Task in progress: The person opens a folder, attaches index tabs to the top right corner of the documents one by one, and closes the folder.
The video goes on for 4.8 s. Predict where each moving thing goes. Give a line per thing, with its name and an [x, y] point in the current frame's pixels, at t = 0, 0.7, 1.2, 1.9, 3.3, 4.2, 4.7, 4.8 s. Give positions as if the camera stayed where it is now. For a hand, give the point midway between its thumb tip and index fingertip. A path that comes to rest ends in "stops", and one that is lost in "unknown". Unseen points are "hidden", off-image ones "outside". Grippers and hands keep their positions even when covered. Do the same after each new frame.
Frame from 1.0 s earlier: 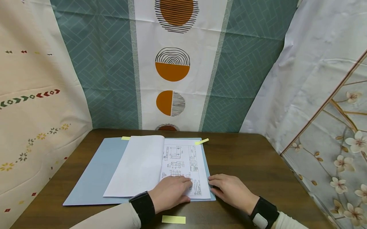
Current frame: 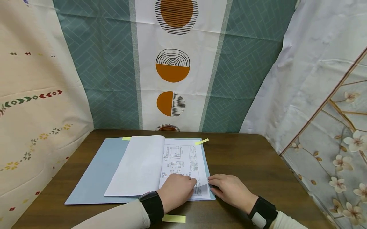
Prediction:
white technical drawing page: [183, 166] [183, 164] [182, 161] [174, 159] [147, 163] [144, 165] [141, 166] [141, 167]
left hand: [190, 188] [182, 177] [179, 174] [164, 172] [130, 182] [129, 185] [126, 189] [127, 188]

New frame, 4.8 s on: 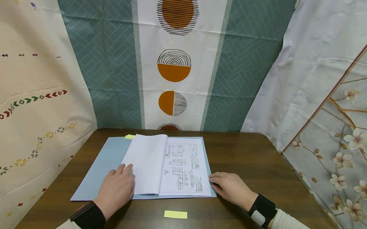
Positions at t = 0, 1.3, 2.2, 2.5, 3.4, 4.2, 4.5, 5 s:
yellow index tab: [175, 214] [175, 214] [175, 214] [175, 214] [175, 214] [178, 215] [179, 215] [183, 209]
left hand: [130, 185] [136, 178] [165, 192] [172, 208] [173, 219] [169, 216] [172, 216] [176, 211]

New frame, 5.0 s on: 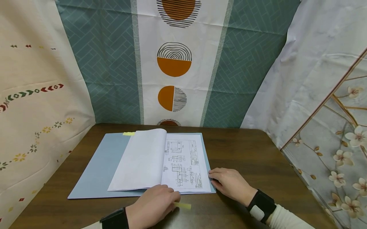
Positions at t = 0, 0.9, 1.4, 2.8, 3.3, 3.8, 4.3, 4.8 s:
yellow index tab: [182, 205] [185, 168] [184, 167] [182, 169] [180, 168] [182, 165] [190, 162] [194, 160]
white backing strip: hidden hidden hidden [187, 173] [188, 172] [181, 172] [181, 177] [187, 197]
left hand: [176, 208] [179, 170] [178, 167] [180, 173] [180, 172] [178, 173] [174, 177] [178, 195]
right hand: [209, 180] [196, 171] [184, 170] [186, 170] [184, 169] [186, 167] [193, 164] [198, 162]

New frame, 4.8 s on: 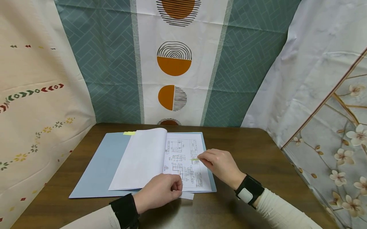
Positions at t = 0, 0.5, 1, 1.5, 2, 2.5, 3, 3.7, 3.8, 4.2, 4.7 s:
yellow index tab: [194, 159] [194, 160] [193, 161] [195, 159] [196, 154] [196, 148] [198, 141] [198, 138] stops
white backing strip: [187, 196] [186, 216] [184, 215] [179, 215] stops
left hand: [178, 195] [177, 212] [176, 212] [178, 192] [176, 170] [172, 167] stops
right hand: [198, 161] [197, 162] [198, 162] [199, 160] [200, 156] [201, 149] [200, 142] [201, 136] stops

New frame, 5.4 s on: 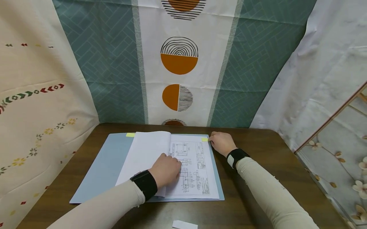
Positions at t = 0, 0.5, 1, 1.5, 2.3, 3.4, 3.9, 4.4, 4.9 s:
left hand: [176, 171] [193, 158] [204, 150] [205, 149] [204, 148] [201, 148] [198, 148] [192, 148] [178, 150]
right hand: [209, 142] [208, 143] [208, 143] [208, 143] [208, 143] [209, 144] [208, 144] [210, 146] [213, 159]

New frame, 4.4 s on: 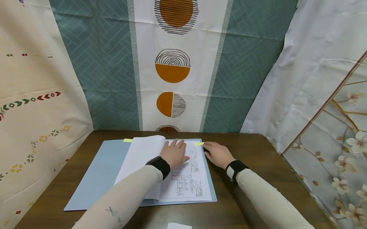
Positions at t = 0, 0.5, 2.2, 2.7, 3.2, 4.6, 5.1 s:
light blue folder: [147, 172] [147, 172] [147, 172] [146, 172] hidden [152, 165] [164, 164]
white technical drawing page: [139, 162] [139, 162] [139, 162] [139, 162] hidden [149, 159] [158, 156]
left hand: [186, 152] [172, 154] [96, 173] [88, 178] unknown
right hand: [203, 150] [205, 162] [208, 186] stops

